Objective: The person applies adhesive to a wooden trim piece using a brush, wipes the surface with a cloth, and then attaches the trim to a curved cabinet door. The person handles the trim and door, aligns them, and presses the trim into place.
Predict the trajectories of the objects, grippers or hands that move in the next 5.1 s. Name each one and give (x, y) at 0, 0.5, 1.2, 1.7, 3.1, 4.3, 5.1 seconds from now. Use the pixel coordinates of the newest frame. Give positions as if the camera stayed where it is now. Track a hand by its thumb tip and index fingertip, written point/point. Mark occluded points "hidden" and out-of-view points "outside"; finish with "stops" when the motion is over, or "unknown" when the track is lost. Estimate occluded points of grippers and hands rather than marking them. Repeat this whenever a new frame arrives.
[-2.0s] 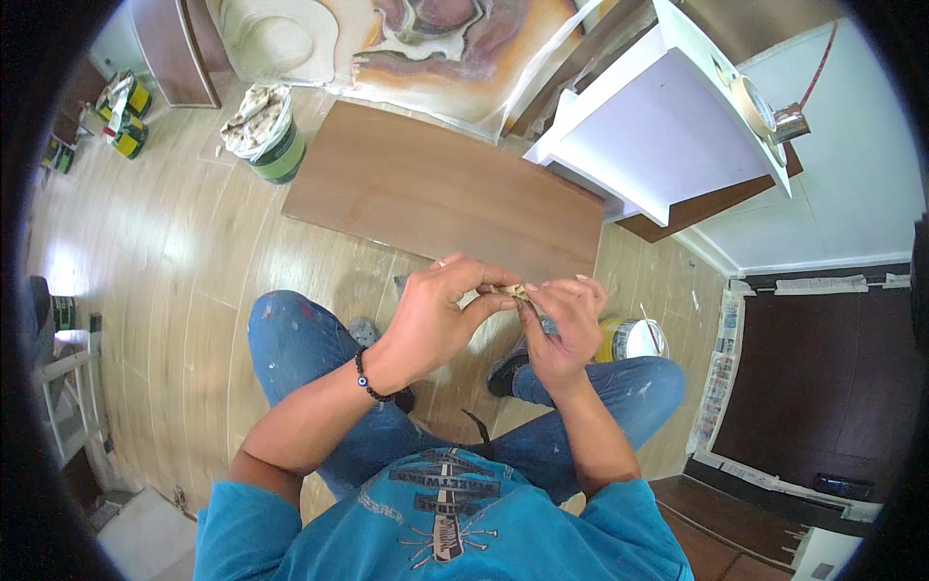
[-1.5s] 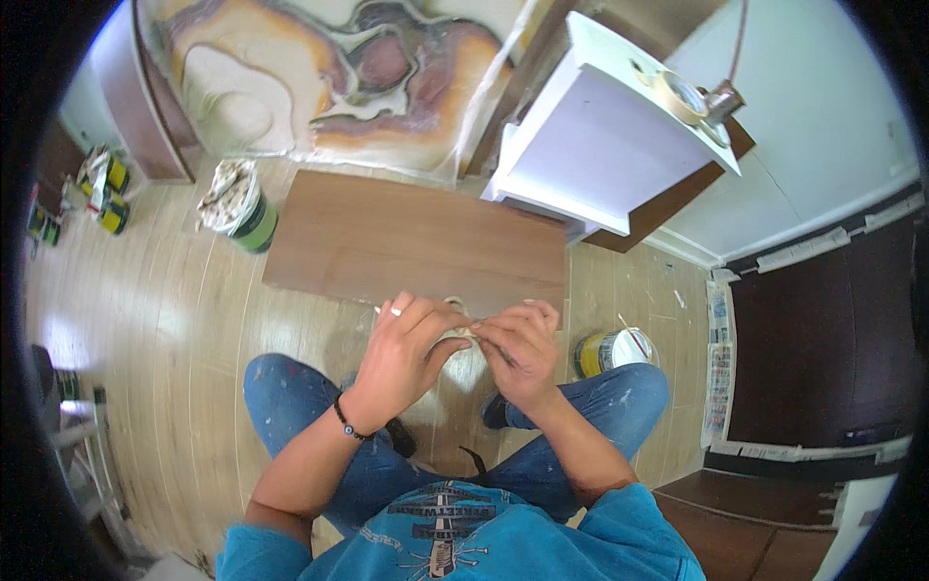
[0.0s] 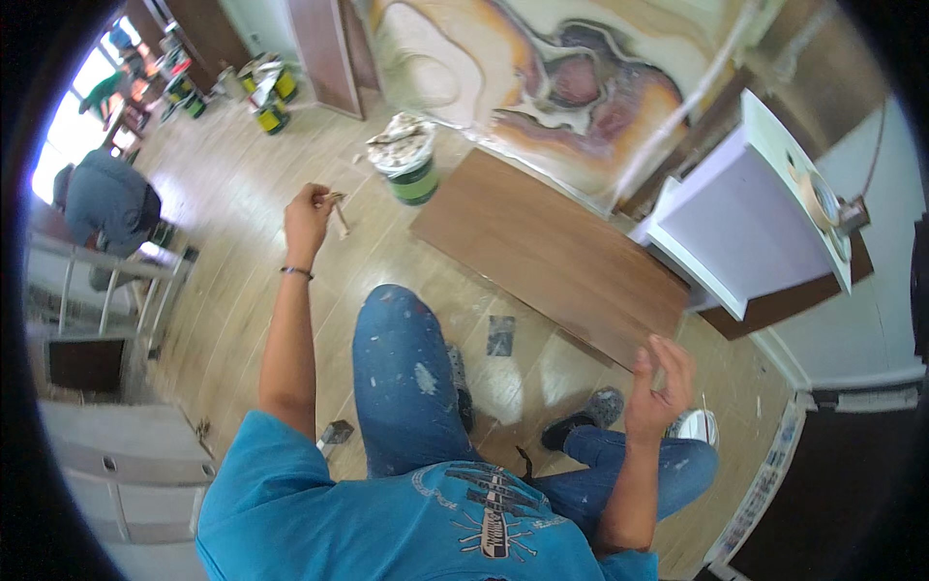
crumpled masking tape scrap: (338, 214) (350, 196) (330, 169) hidden hidden (346, 147) (346, 147)
left hand: (335, 198)/(327, 191) (337, 195)/(332, 190) (316, 156)/(305, 146) (309, 144)/(308, 133) (376, 231)/(373, 226) (439, 187)/(419, 170) (442, 197)/(438, 199)
right hand: (642, 354)/(652, 341) (654, 342)/(662, 329) (670, 338)/(676, 328) (675, 338)/(681, 329) (742, 353)/(740, 340) (730, 336)/(725, 336) (669, 333)/(666, 335)

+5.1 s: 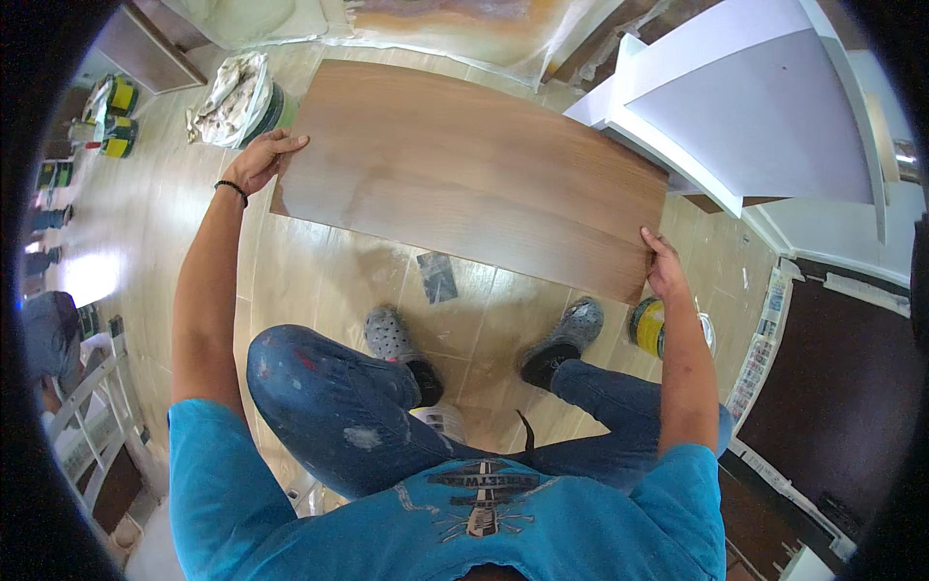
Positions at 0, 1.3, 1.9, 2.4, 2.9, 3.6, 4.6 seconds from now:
wooden panel with white back: (472, 174) (435, 262) (430, 248) (450, 179) (455, 167) (473, 185) (507, 182)
left hand: (303, 138)/(303, 138) (233, 222)/(243, 221) (244, 190)/(248, 198) (246, 137)/(243, 159) (172, 95)/(188, 112) (376, 190)/(412, 126) (377, 123)/(424, 55)
right hand: (643, 228)/(638, 226) (637, 294)/(624, 288) (650, 274)/(638, 282) (676, 242)/(666, 247) (680, 228)/(667, 234) (676, 230)/(661, 231) (716, 207)/(713, 190)

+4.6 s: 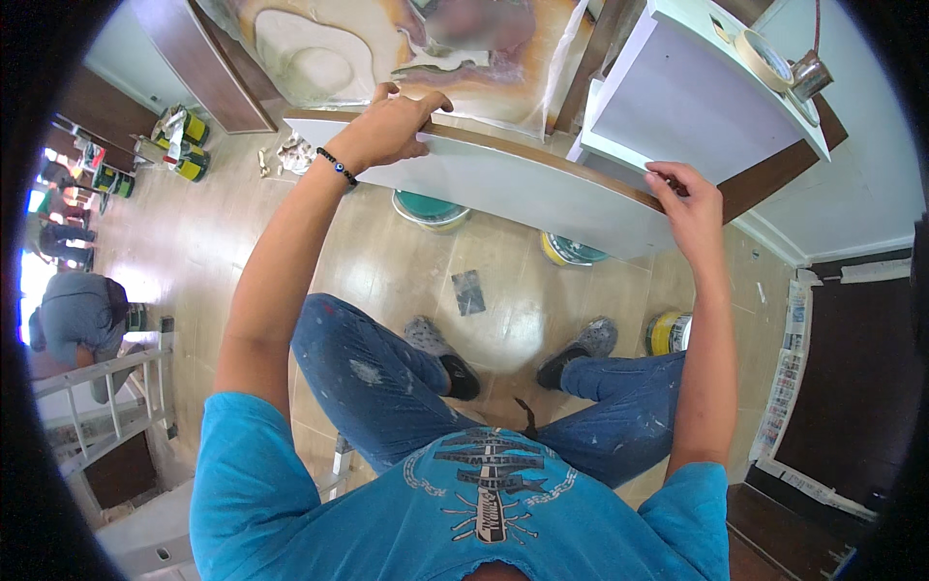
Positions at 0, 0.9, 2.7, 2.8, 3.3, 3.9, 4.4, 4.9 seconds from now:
wooden panel with white back: (501, 182) (505, 176) (485, 181) (490, 182) (482, 178) (479, 166) (495, 177) (496, 178)
left hand: (419, 149)/(446, 107) (416, 151)/(438, 113) (470, 189)/(421, 151) (471, 190)/(423, 152) (464, 186)/(418, 148) (458, 183)/(447, 165) (470, 141)/(457, 141) (480, 142)/(465, 142)
right hand: (653, 176)/(654, 169) (594, 173)/(602, 161) (606, 176)/(616, 145) (606, 176)/(616, 145) (603, 172)/(614, 143) stops

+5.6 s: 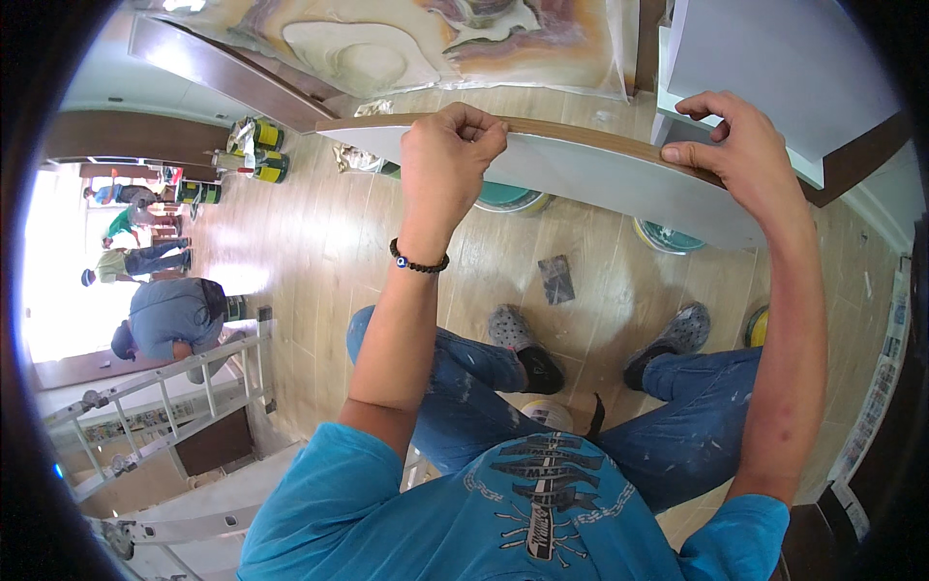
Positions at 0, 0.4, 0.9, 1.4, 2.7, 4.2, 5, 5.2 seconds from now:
wooden panel with white back: (559, 163) (560, 165) (565, 163) (560, 164) (565, 166) (591, 172) (499, 152) (518, 155)
left hand: (510, 126)/(497, 130) (513, 126)/(499, 130) (535, 128)/(520, 131) (520, 126)/(507, 131) (511, 126)/(499, 130) (583, 139)/(566, 139) (635, 151)/(617, 148) (649, 158)/(632, 152)

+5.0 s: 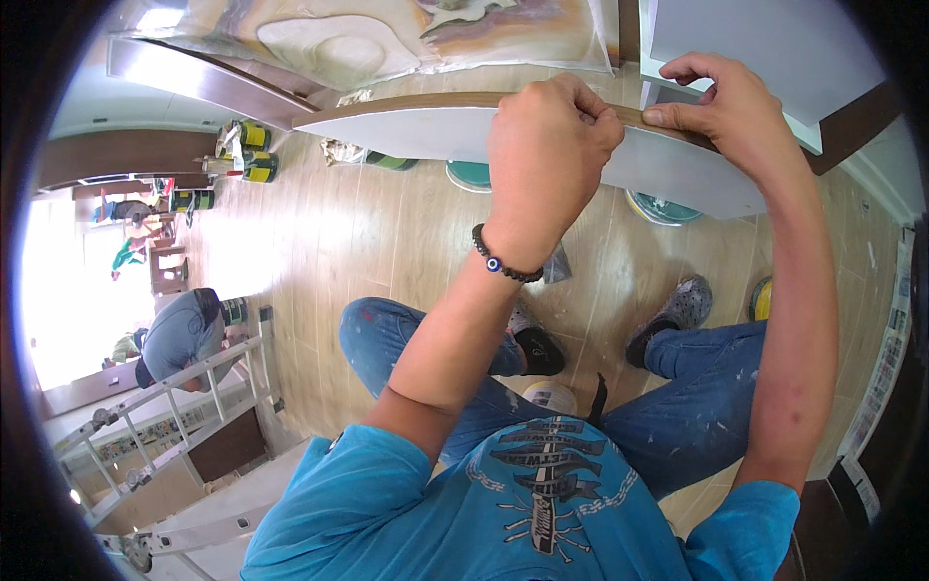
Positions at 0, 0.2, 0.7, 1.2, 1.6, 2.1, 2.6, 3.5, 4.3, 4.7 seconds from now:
wooden panel with white back: (472, 131) (492, 132) (480, 131) (492, 129) (609, 152) (523, 136) (517, 133) (513, 132) stops
left hand: (615, 119)/(596, 118) (631, 125)/(613, 121) (623, 123)/(603, 121) (630, 125)/(611, 121) (595, 119)/(577, 119) (433, 103)/(425, 113) (424, 103)/(416, 114) (415, 105)/(407, 115) (358, 111)/(353, 118) (364, 108)/(361, 117)

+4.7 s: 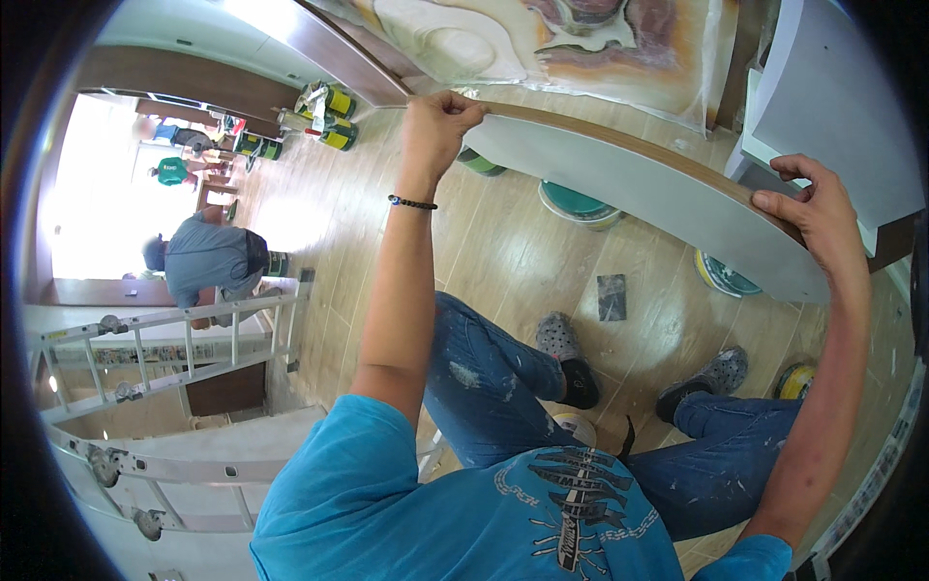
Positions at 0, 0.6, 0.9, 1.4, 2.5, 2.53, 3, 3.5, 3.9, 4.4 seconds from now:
left hand: (488, 107)/(481, 114) (510, 110)/(503, 114) (507, 112)/(500, 116) (524, 113)/(515, 118) (455, 140)/(437, 109) (444, 140)/(425, 108) (529, 175)/(539, 119) (440, 101)/(436, 101) (445, 104)/(439, 103) (450, 102)/(442, 103)

